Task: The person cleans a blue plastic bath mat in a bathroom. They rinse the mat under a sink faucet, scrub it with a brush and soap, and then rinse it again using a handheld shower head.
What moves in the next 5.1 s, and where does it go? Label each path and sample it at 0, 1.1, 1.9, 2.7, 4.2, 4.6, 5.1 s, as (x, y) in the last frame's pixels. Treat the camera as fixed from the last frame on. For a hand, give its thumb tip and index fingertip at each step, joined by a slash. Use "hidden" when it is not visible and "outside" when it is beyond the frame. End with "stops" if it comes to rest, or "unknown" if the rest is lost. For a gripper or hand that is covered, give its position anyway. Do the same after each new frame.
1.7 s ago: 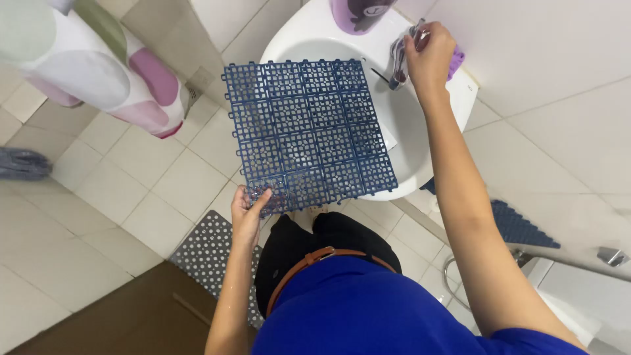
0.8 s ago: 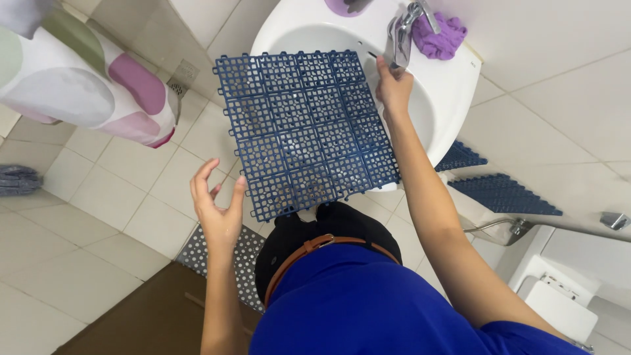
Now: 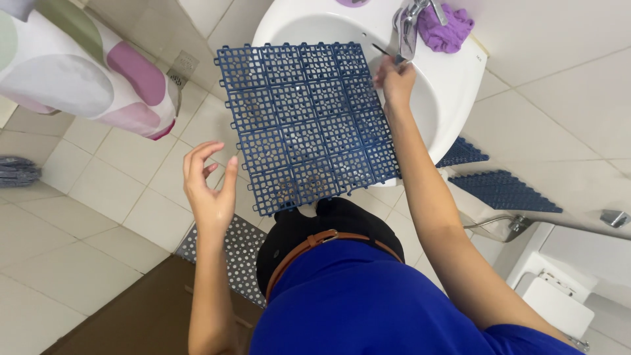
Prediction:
blue plastic grid mat: (306, 126) (306, 126) (309, 128) (291, 129) (415, 34) outside (432, 72)
chrome faucet lever: (436, 10) (436, 10) (436, 10) outside hidden hidden outside
left hand: (233, 159)/(221, 145) (240, 159)/(221, 142) (263, 162)/(240, 142) (248, 169)/(225, 151) (295, 74)/(292, 60) (302, 28)/(298, 6) (302, 87)/(299, 74)
right hand: (386, 58)/(387, 58) (370, 69)/(369, 70) (363, 74)/(360, 71) (427, 6)/(430, 2) (495, 108)/(513, 95) (495, 92)/(520, 80) (474, 141)/(494, 135)

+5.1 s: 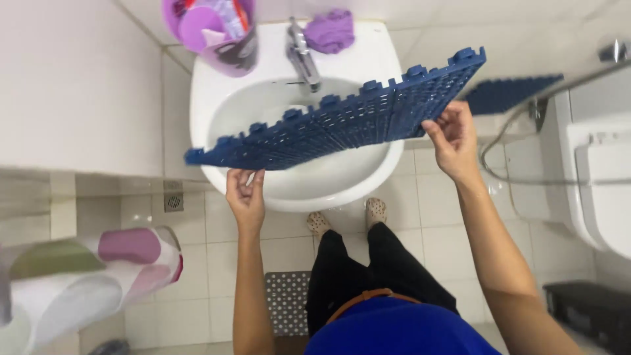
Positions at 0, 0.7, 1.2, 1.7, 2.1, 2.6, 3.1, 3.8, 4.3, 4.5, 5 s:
blue plastic grid mat: (340, 123) outside (630, 178) (552, 130) (511, 121) (515, 98) (554, 88) stops
blue plastic grid mat: (424, 108) (424, 108) (424, 108) (424, 108) (424, 108) (424, 108) (424, 108) (424, 108) (478, 86) (473, 89) (467, 90)
left hand: (261, 172)/(251, 166) (491, 183)/(494, 158) (516, 195)/(517, 183) (498, 163)/(500, 154) (465, 157)/(470, 139) (470, 135)/(475, 113) (470, 134)/(466, 114) (466, 158)/(444, 150) (457, 167)/(436, 161) (457, 168)/(436, 162) (455, 166)/(439, 157)
right hand: (425, 120)/(438, 107) outside (618, 177)/(621, 171) (539, 138)/(537, 131) (503, 131)/(499, 126) (510, 111)/(505, 104) (522, 98)/(532, 88) (468, 104)/(468, 95) (476, 96)/(480, 92) (479, 103)/(478, 93) (477, 104)/(485, 85)

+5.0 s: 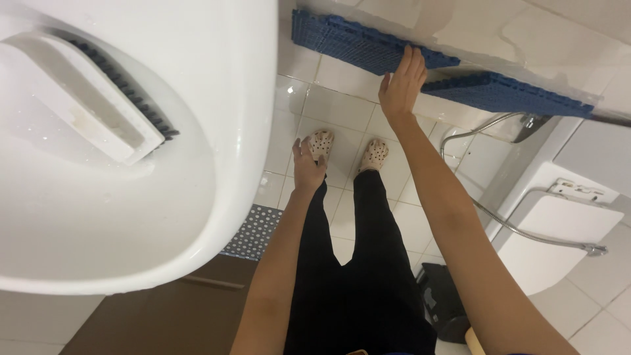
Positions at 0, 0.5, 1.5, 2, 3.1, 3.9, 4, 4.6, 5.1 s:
blue plastic grid mat: (363, 46) (348, 48) (338, 62) (348, 91) (208, 132) (9, 105) (5, 101) (14, 92) (24, 92)
left hand: (322, 157)/(307, 136) (322, 153)/(308, 134) (307, 114)/(306, 90) (308, 124)/(296, 100) (123, 344)/(85, 307) outside outside outside outside
right hand: (388, 75)/(408, 46) (369, 79)/(388, 48) (374, 69)/(378, 66) (390, 106)/(393, 97) (365, 263)/(369, 237) (82, 169)/(85, 149) (63, 161)/(70, 139) unknown

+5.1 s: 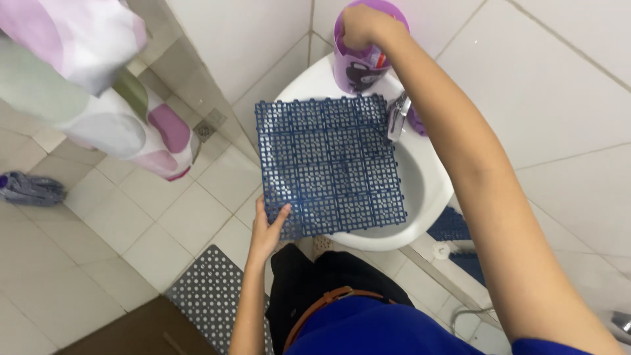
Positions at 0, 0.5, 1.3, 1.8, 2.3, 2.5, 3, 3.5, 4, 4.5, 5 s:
blue plastic grid mat: (330, 166) (316, 161) (310, 158) (313, 155) (318, 159) stops
white soap bar: hidden hidden hidden hidden hidden (433, 128) (439, 156) (441, 142) (442, 148) stops
left hand: (288, 206)/(272, 192) (274, 201)/(263, 188) (272, 200)/(262, 187) (275, 199)/(264, 185) (280, 202)/(269, 189) (282, 203)/(270, 189) stops
right hand: (351, 43)/(353, 41) (346, 36)/(346, 35) (353, 45)/(353, 41) (354, 49)/(356, 43) (452, 76)/(462, 81) (446, 126)/(449, 123) (445, 152)/(441, 145) (451, 131)/(460, 132) (420, 104)/(423, 126) (402, 103)/(415, 119) (400, 137)/(390, 142)

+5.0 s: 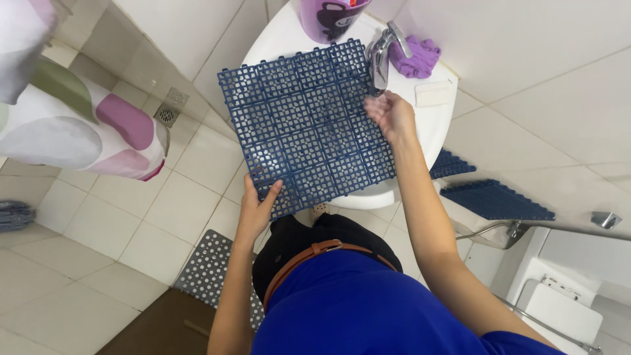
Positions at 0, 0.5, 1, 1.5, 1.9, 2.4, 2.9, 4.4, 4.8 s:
blue plastic grid mat: (308, 128) (304, 125) (304, 128) (301, 131) (303, 131) (307, 128) (296, 132) (289, 148) (288, 153)
white scrub brush: hidden hidden hidden hidden hidden hidden hidden (382, 144) (295, 145)
left hand: (278, 182)/(264, 169) (277, 182)/(262, 171) (274, 184)/(253, 167) (272, 185)/(252, 168) (261, 181)/(253, 166) (251, 180)/(254, 168) (265, 189)/(243, 175) (253, 201)/(232, 186) (254, 203)/(231, 185)
right hand: (387, 90)/(378, 98) (293, 134)/(295, 108) (254, 159)/(253, 123) (240, 142)/(241, 101) (253, 149)/(251, 115) (273, 183)/(273, 150) (389, 104)/(387, 94) (381, 142)/(390, 127) (300, 156)/(305, 130)

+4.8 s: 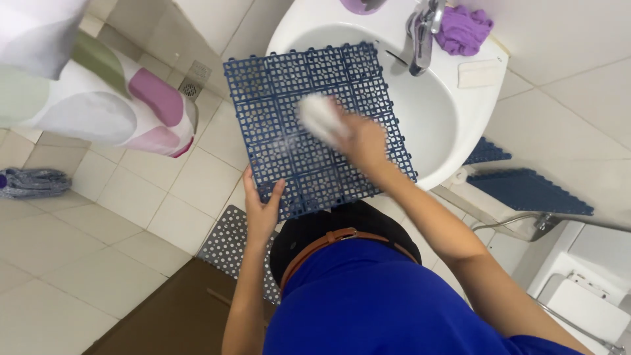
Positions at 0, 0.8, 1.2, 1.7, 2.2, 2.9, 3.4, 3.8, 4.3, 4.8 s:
blue plastic grid mat: (317, 130) (328, 101) (336, 105) stops
white scrub brush: (325, 121) (386, 123) (327, 132) (352, 95) (300, 116) (267, 116) (291, 143) (313, 126) (321, 109) (327, 122)
left hand: (282, 180)/(258, 161) (299, 156)/(276, 137) (316, 167)/(277, 140) (312, 168)/(276, 142) (313, 168)/(276, 142) (313, 166)/(277, 140) (314, 167)/(280, 144) (312, 168)/(280, 148) (311, 167)/(276, 147) (296, 162)/(276, 146)
right hand: (330, 133)/(337, 106) (389, 118)/(394, 100) (336, 134)/(337, 118) (348, 100)/(350, 84) (304, 120)/(299, 97) (268, 123)/(259, 101) (296, 146)/(283, 125) (319, 128)/(310, 108) (320, 114)/(315, 94) (326, 125)/(324, 104)

